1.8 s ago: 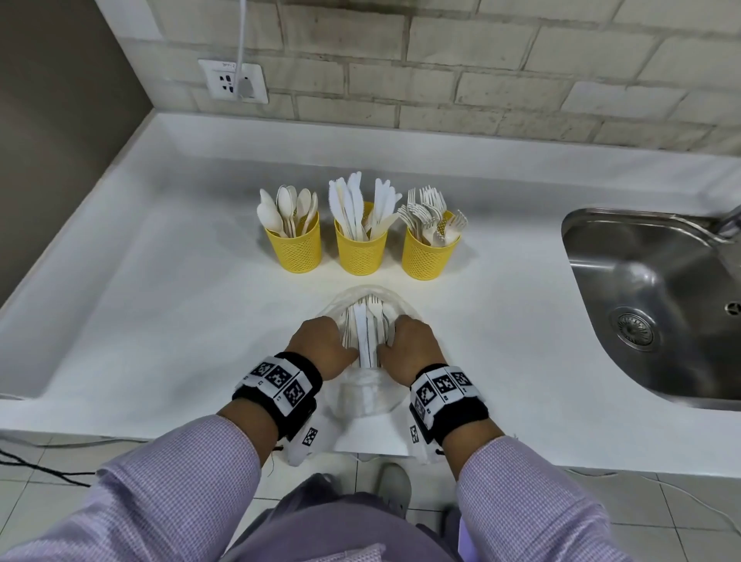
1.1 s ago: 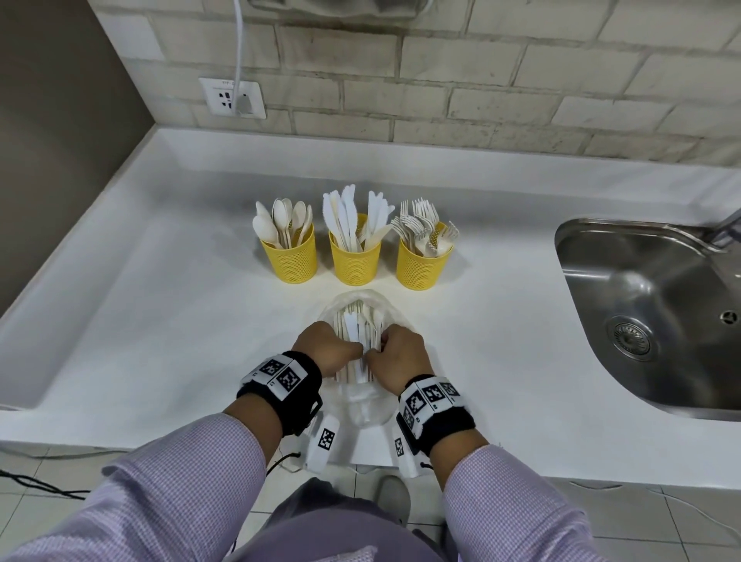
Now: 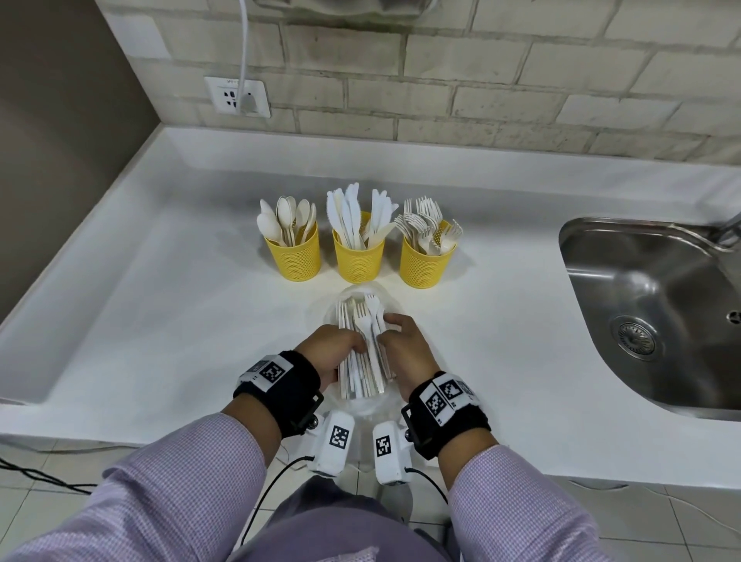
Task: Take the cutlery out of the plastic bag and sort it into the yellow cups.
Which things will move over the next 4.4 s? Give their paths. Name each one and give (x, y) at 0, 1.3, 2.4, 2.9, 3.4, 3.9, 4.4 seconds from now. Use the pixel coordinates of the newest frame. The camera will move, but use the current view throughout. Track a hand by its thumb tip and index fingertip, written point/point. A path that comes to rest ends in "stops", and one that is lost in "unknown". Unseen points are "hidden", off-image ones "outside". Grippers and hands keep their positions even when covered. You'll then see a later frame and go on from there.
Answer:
clear plastic bag: (362, 371) (362, 371) (383, 353) (387, 352) (376, 352) stops
bunch of mixed white plastic cutlery: (361, 344) (352, 337) (341, 322) (271, 259) (336, 234) (344, 226) (353, 220)
left hand: (361, 354)/(370, 343) (374, 346)/(372, 339) (362, 336)/(360, 321) (300, 253)/(295, 243) (365, 244)/(365, 226) (388, 274)/(393, 231) (401, 254)/(388, 217)
right hand: (378, 339)/(377, 320) (397, 311)/(400, 284) (432, 310)/(420, 315) (453, 324)/(450, 326) (318, 330)/(338, 250) (324, 310)/(330, 313) (386, 220)/(350, 214)

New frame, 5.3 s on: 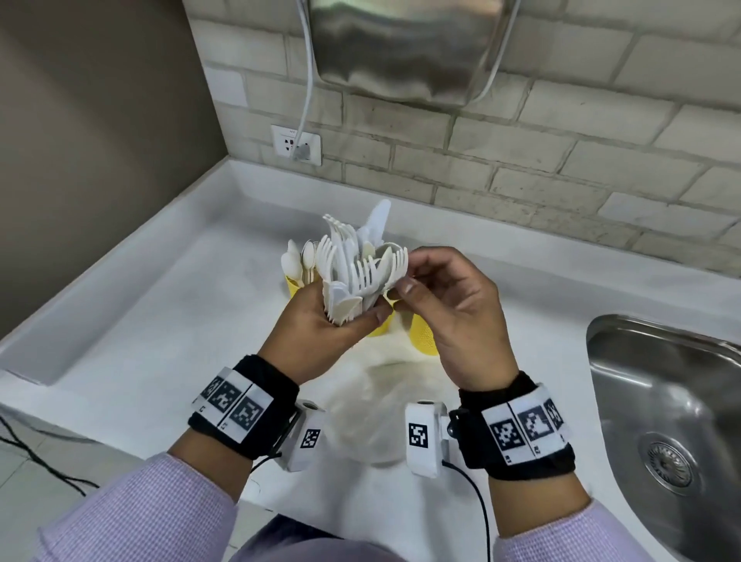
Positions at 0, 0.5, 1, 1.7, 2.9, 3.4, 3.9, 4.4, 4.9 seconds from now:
bunch of mixed white plastic cutlery: (357, 282) (310, 282) (304, 278) (306, 271) stops
bunch of white plastic knives: hidden hidden hidden (364, 191) (367, 177) (367, 174) (402, 167) (346, 173) (370, 159)
left hand: (382, 305)/(384, 288) (331, 321)/(340, 299) (315, 319)/(332, 301) (319, 312)/(331, 297) (308, 305)/(320, 301) stops
right hand: (403, 282)/(404, 264) (358, 249)/(348, 229) (344, 233)/(338, 244) (332, 213)/(332, 225) (334, 183)/(333, 205) (331, 184)/(341, 222) (393, 161)/(359, 188) (314, 201)/(327, 216) (348, 174)/(334, 198)

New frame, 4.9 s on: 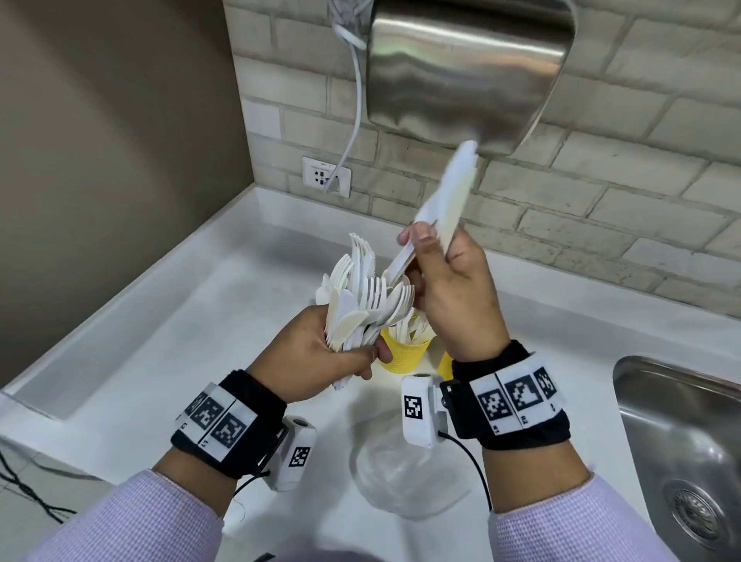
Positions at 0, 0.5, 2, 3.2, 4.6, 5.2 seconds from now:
bunch of mixed white plastic cutlery: (360, 311) (358, 312) (357, 311) (361, 307) (355, 284) (352, 283)
bunch of white plastic knives: (445, 211) (526, 208) (480, 190) (443, 202) (437, 262) (433, 257)
left hand: (366, 350)/(380, 351) (373, 354)/(385, 340) (375, 351)/(387, 337) (373, 347)/(386, 341) (358, 313)/(365, 302) (355, 316)/(358, 310)
right hand: (421, 224)/(403, 246) (484, 184)/(479, 219) (443, 191)/(427, 214) (409, 217)/(400, 241) (382, 281)/(382, 280) (389, 266)/(392, 282)

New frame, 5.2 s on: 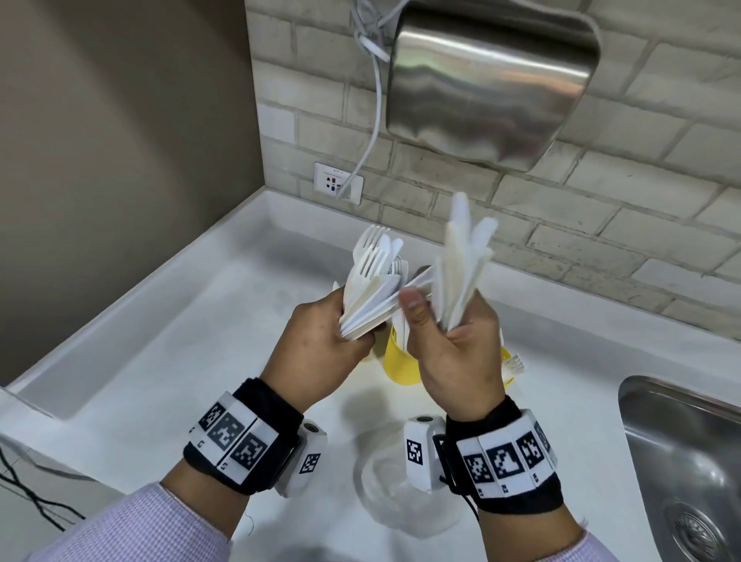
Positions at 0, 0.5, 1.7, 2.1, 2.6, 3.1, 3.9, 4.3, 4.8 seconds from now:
bunch of mixed white plastic cutlery: (368, 295) (376, 295) (374, 301) (375, 301) (371, 299) (360, 291) (354, 310) (362, 319) (362, 322)
bunch of white plastic knives: (456, 276) (617, 214) (502, 198) (477, 218) (558, 260) (536, 285) (455, 281) (462, 282) (477, 293)
left hand: (370, 329)/(374, 323) (371, 327)/(380, 321) (360, 332)/(369, 318) (364, 333)/(375, 317) (381, 330)/(397, 328) (382, 321)/(398, 308) (387, 298)/(394, 314) (398, 309)/(409, 310) (396, 316)/(403, 340)
right hand: (411, 283)/(412, 298) (562, 190)/(554, 206) (449, 212)/(450, 232) (421, 231)/(439, 267) (573, 211)/(562, 222) (565, 242)/(537, 263) (393, 265)/(400, 311) (405, 273)/(407, 307) (428, 273)/(413, 318)

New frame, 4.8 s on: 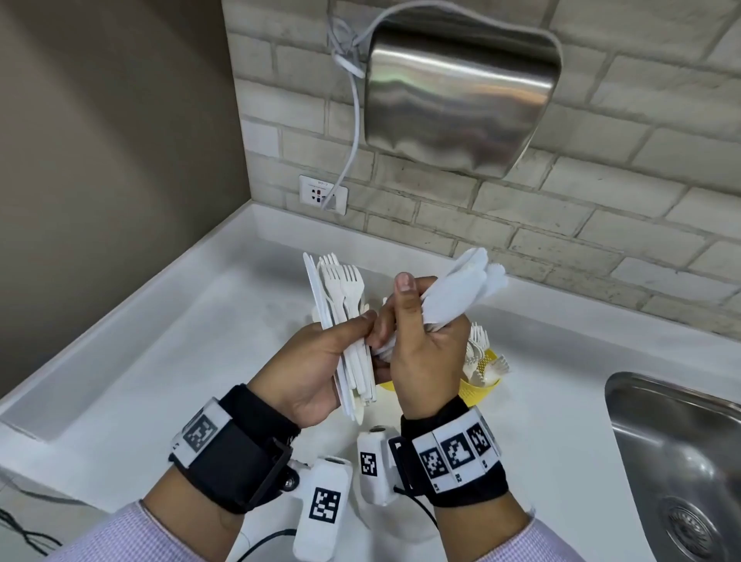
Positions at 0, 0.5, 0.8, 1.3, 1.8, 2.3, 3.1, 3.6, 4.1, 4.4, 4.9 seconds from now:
bunch of mixed white plastic cutlery: (345, 328) (348, 297) (352, 298) (355, 301) (370, 298) (368, 295) (342, 302) (348, 324) (352, 291) stops
bunch of white plastic knives: (452, 295) (477, 286) (431, 285) (433, 281) (481, 275) (458, 274) (513, 301) (430, 267) (466, 257) (413, 266) (428, 259)
left hand: (378, 321)/(385, 345) (363, 322)/(356, 347) (364, 324)/(373, 315) (364, 322)/(360, 314) (367, 326)/(355, 332) (367, 321)/(351, 332) (374, 313)/(380, 316) (380, 330)/(395, 333) (349, 312)/(332, 309) (337, 317)/(323, 302) (334, 321)/(323, 301)
right hand: (404, 278)/(392, 322) (418, 275)/(417, 285) (382, 297)/(377, 296) (383, 295)/(382, 294) (419, 276)/(419, 282) (404, 275)/(414, 301) (502, 261)/(504, 276) (387, 275)/(397, 278) (399, 267)/(408, 262) (372, 283)/(383, 268) (370, 280)/(377, 287)

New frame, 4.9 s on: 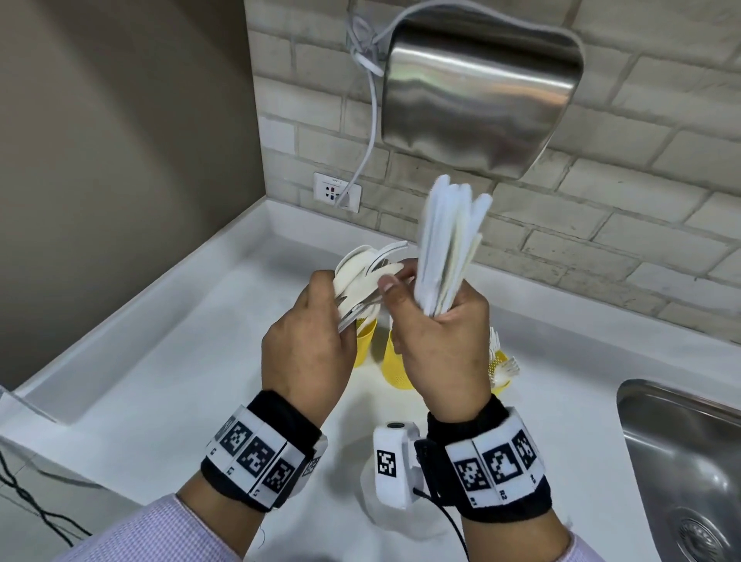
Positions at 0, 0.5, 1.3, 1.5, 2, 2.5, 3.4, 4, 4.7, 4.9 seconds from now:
bunch of mixed white plastic cutlery: (362, 286) (366, 284) (388, 280) (374, 263) (370, 295) (404, 315) (393, 308) (402, 317) (366, 296) (407, 333)
bunch of white plastic knives: (445, 257) (486, 260) (562, 276) (537, 272) (461, 282) (516, 244) (506, 236) (541, 231) (568, 301) (567, 301)
left hand: (347, 317)/(337, 297) (344, 309)/(336, 289) (364, 304)/(361, 281) (370, 280)/(358, 278) (392, 291)/(399, 311) (370, 311)/(397, 281) (361, 296)/(376, 276) (375, 317)/(394, 272) (407, 311)/(437, 298) (381, 317)/(434, 280)
right hand: (385, 276)/(393, 284) (424, 258)/(418, 287) (534, 238)/(522, 257) (503, 242)/(492, 258) (409, 266)/(412, 290) (458, 271)/(463, 280) (466, 263)/(469, 287) (464, 244)/(461, 265) (569, 263)/(549, 261) (569, 265)/(548, 261)

